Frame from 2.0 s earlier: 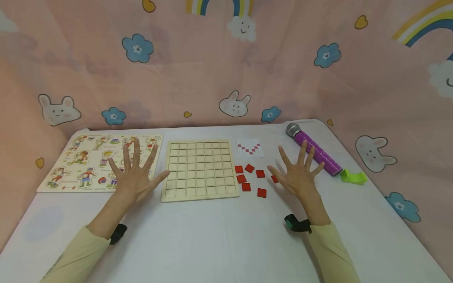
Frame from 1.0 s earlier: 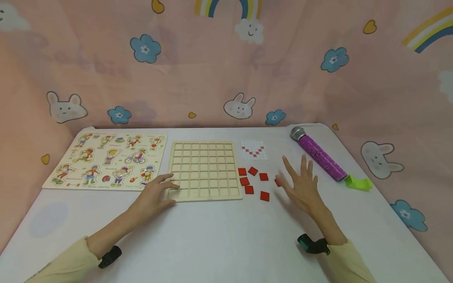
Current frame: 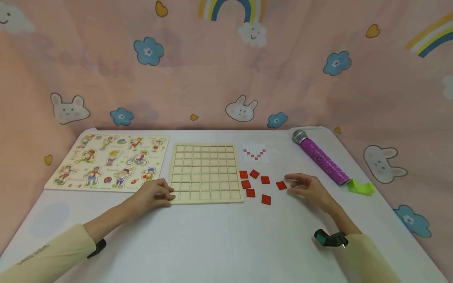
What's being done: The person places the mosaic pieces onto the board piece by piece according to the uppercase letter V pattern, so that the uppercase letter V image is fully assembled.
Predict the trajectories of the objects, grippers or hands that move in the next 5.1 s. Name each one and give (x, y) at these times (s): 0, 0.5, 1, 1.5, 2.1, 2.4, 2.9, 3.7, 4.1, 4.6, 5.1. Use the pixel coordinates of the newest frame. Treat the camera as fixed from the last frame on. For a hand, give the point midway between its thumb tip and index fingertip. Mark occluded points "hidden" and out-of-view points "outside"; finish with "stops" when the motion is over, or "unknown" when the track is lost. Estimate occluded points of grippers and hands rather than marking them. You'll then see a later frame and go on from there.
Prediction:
red square mosaic tile: (281, 186) (281, 186) (283, 186) (278, 184) (266, 183) (255, 184) (237, 182) (214, 185) (209, 186) (205, 187) (205, 187)
right hand: (292, 182) (290, 184) (292, 184) (288, 182) (277, 181) (265, 181) (246, 180) (222, 183) (218, 185) (216, 184) (235, 178)

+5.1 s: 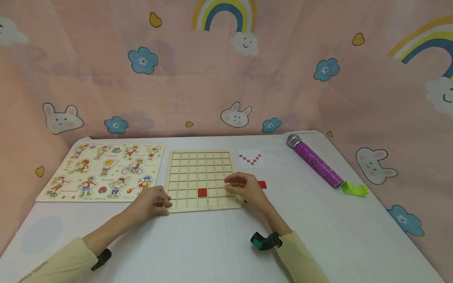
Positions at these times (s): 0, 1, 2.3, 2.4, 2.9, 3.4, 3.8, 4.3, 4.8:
red square mosaic tile: (263, 185) (263, 185) (251, 180) (249, 180) (235, 180) (221, 181) (207, 182) (197, 184) (195, 184)
right hand: (232, 183) (271, 182) (263, 178) (260, 177) (246, 178) (231, 178) (218, 179) (207, 181) (205, 180)

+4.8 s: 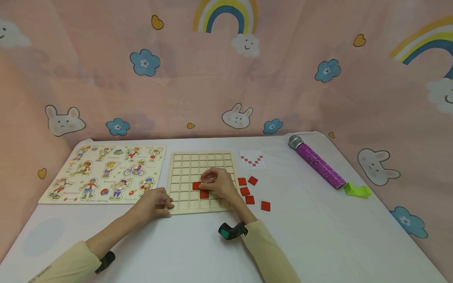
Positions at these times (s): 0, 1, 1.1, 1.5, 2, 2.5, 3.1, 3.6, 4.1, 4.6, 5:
red square mosaic tile: (253, 181) (253, 181) (253, 181) (253, 181) (251, 180) (254, 178) (238, 176) (223, 177) (210, 176) (199, 177) (192, 177)
right hand: (207, 181) (243, 179) (251, 178) (263, 178) (260, 178) (263, 175) (247, 173) (232, 173) (219, 173) (208, 173) (201, 174)

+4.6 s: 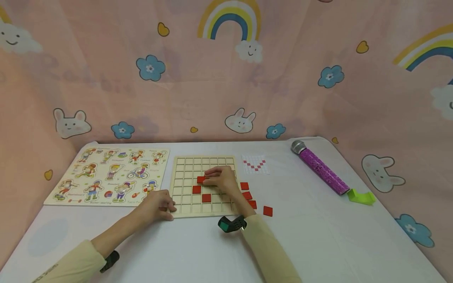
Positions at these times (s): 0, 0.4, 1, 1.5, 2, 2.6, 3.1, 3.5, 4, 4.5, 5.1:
red square mosaic tile: (201, 180) (195, 180) (190, 181) stops
red square mosaic tile: (268, 211) (268, 211) (268, 211) (268, 211) (268, 211) (268, 211) (268, 210) (268, 205) (257, 193) (241, 186) (221, 176)
right hand: (211, 177) (204, 177) (199, 178) (199, 178) (224, 174) (270, 194) (276, 209) (278, 201) (268, 190) (250, 183) (230, 173)

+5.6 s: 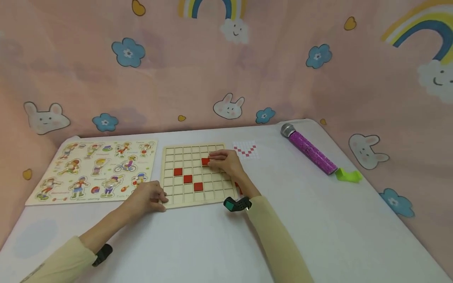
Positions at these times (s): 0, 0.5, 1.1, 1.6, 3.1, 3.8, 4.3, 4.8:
red square mosaic tile: (206, 161) (200, 160) (184, 162) (175, 165) (169, 165) stops
red square mosaic tile: (244, 191) (244, 191) (244, 191) (244, 191) (244, 191) (244, 190) (244, 184) (235, 178)
right hand: (216, 158) (210, 157) (193, 159) (184, 161) (245, 169) (253, 188) (254, 181) (244, 176)

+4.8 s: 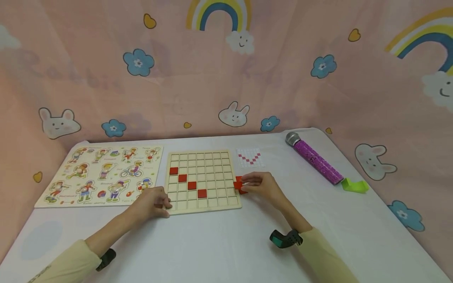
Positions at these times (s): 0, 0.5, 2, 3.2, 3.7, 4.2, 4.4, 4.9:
red square mosaic tile: (239, 185) (226, 182) (211, 184) stops
red square mosaic tile: (242, 191) (242, 191) (242, 191) (243, 191) (242, 184) (234, 176) (230, 175) (222, 176)
right hand: (248, 183) (235, 180) (239, 177) (252, 188) (252, 182) (243, 174) (239, 174) (231, 173)

